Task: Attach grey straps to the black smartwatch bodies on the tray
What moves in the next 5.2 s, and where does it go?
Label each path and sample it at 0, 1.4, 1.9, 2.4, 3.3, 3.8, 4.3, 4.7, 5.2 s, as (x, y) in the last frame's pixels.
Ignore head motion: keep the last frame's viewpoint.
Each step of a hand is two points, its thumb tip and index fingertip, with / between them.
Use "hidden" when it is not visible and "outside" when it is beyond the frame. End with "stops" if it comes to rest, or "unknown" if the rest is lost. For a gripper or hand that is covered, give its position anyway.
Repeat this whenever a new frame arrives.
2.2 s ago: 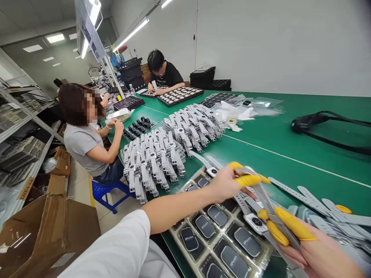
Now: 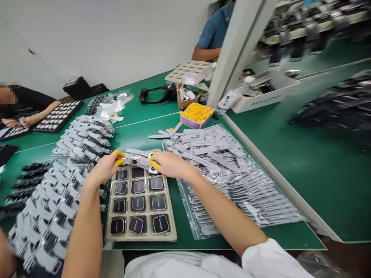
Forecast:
black smartwatch body: (134, 161) (138, 174) stops
black smartwatch body: (122, 175) (121, 156) (131, 152) (145, 157) (147, 159) (139, 155) (114, 156) (145, 157) (146, 157)
pair of grey watch straps: (144, 163) (144, 177) stops
pair of grey watch straps: hidden (169, 133) (167, 147) (153, 169) (155, 168) (158, 164) (145, 164) (153, 170) (154, 171)
left hand: (121, 161)/(124, 162) (124, 159)/(125, 158) (136, 149)/(134, 152) (145, 161)/(151, 151) (148, 162)/(154, 154) (148, 156)/(146, 153) (120, 148)/(119, 151) (147, 163)/(153, 150) (146, 159)/(152, 148)
right hand: (154, 164)/(156, 168) (168, 141)/(170, 138) (164, 152)/(166, 146) (140, 162)/(147, 166) (143, 159)/(152, 164) (143, 159)/(156, 167) (149, 166)/(159, 169) (140, 164)/(148, 166) (144, 157)/(151, 160)

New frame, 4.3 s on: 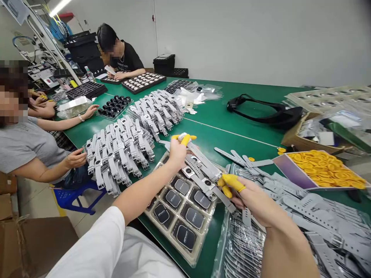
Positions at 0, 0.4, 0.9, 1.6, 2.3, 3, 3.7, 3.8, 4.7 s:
black smartwatch body: (184, 138) (218, 162) (223, 164) (222, 168) (209, 181) (209, 181) hidden hidden hidden
black smartwatch body: (202, 199) (202, 199) (202, 199) (202, 199) (202, 199) (204, 200) (221, 154) (215, 152) (218, 162)
pair of grey watch straps: (210, 168) (223, 183) (223, 184) (228, 190) (227, 197) (227, 197) (227, 197) hidden hidden
pair of grey watch straps: hidden hidden hidden hidden (272, 184) (317, 185) (246, 176) (229, 173) (225, 175)
left hand: (194, 135)/(188, 137) (213, 169)/(232, 162) (218, 166)/(234, 160) (206, 157)/(221, 148) (163, 156)/(166, 159) (201, 200)/(198, 197) (223, 159)/(225, 157) (217, 157)/(224, 151) (215, 163)/(228, 159)
right hand: (220, 175)/(225, 186) (217, 167)/(219, 175) (226, 164)/(228, 172) (226, 168)/(225, 175) (270, 186)/(272, 182) (317, 169)/(340, 178) (245, 162)/(240, 168) (227, 164)/(223, 169) (224, 164)/(226, 171)

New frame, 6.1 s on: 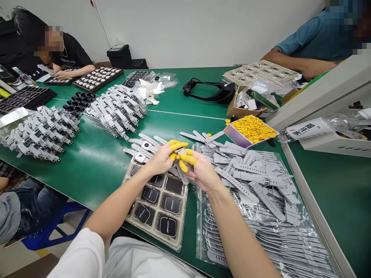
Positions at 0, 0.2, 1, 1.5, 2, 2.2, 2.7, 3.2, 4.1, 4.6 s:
black smartwatch body: (179, 151) (179, 152) (179, 149) (181, 155) (182, 154) (182, 156) (181, 156) (181, 154) (174, 183) (174, 183)
pair of grey watch straps: (182, 170) (182, 171) (183, 170) (185, 168) (190, 177) (191, 177) (190, 177) (194, 176) (191, 198) (191, 198)
left hand: (174, 154)/(190, 145) (174, 156)/(192, 148) (176, 152)/(189, 145) (181, 159)/(187, 152) (181, 156)/(190, 145) (181, 161)/(186, 154) (180, 156)/(188, 152) (171, 151)/(181, 137) (159, 174)/(157, 174) (154, 180)/(151, 180)
right hand: (178, 155)/(181, 159) (179, 158)/(180, 162) (180, 152)/(185, 159) (179, 155)/(186, 162) (185, 153)/(190, 163) (181, 158)/(190, 167) (180, 158)/(188, 166) (183, 154)/(188, 161) (209, 176)/(210, 178) (205, 163)/(209, 158)

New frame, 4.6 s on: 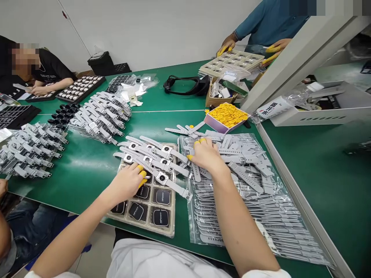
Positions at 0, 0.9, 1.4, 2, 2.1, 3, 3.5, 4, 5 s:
black smartwatch body: (144, 177) (158, 144) (158, 145) (159, 148) (160, 148) (149, 139) (157, 145) (160, 149) (152, 147)
pair of grey watch straps: (194, 154) (160, 157) (158, 158) (159, 157) (160, 156) (160, 154) (161, 160) (162, 162) (162, 155)
left hand: (144, 178)/(141, 179) (158, 150)/(165, 139) (156, 150)/(166, 141) (158, 150)/(168, 147) (158, 150)/(166, 144) (154, 142)/(155, 135) (155, 149)/(165, 139) (158, 154)/(166, 144) (151, 150)/(158, 136)
right hand: (189, 155)/(193, 149) (157, 149)/(161, 151) (159, 150)/(163, 152) (158, 151)/(163, 153) (159, 149)/(162, 152) (158, 146)/(162, 150) (157, 148)/(161, 153) stops

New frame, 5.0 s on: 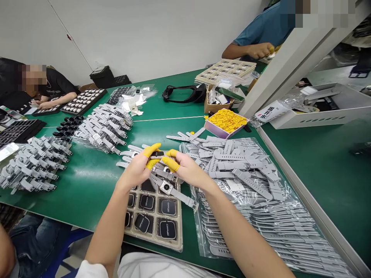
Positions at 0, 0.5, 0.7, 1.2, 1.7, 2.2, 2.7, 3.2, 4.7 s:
black smartwatch body: (155, 157) (147, 188) (149, 184) stops
black smartwatch body: (131, 184) (131, 184) (131, 184) (132, 182) (128, 169) (163, 155) (164, 157) (164, 161) (162, 158)
pair of grey watch straps: (166, 165) (157, 194) (160, 190) (162, 194) stops
pair of grey watch straps: hidden hidden hidden (195, 163) (207, 147) (171, 171) (170, 170) (174, 173) (167, 174)
left hand: (155, 159)/(160, 145) (137, 179)/(139, 183) (139, 176)/(140, 176) (125, 189)/(132, 184) (132, 172)/(132, 170) (158, 163)/(169, 151) (159, 160)/(168, 150) (161, 163)/(169, 161) (159, 159)/(168, 149)
right hand: (162, 159)/(165, 164) (164, 195)/(168, 195) (165, 192)/(170, 192) (202, 165)/(192, 162) (203, 139)/(203, 141) (160, 163)/(163, 167) (162, 157)/(166, 163) (160, 162)/(166, 168) (160, 158)/(166, 162)

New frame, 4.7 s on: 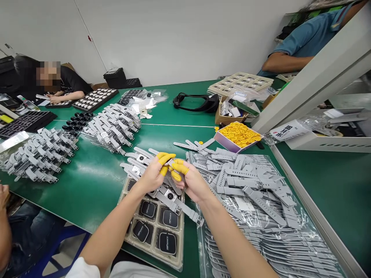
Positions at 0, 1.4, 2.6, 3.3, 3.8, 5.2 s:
black smartwatch body: (169, 164) (135, 172) stops
black smartwatch body: (170, 219) (170, 219) (172, 218) (168, 163) (170, 166) (168, 163)
pair of grey watch straps: (174, 182) (146, 178) (147, 177) hidden hidden hidden
pair of grey watch straps: hidden hidden (219, 170) (175, 176) (177, 179) (174, 178)
left hand: (167, 165)/(177, 156) (124, 173)/(129, 177) (171, 220)/(166, 220) (164, 166)/(176, 158) (168, 171)/(177, 164) (165, 170)/(177, 159)
right hand: (170, 164)/(174, 170) (186, 168)/(184, 167) (215, 144)/(213, 151) (169, 165)/(171, 169) (169, 166)/(173, 171) (163, 169)/(167, 176)

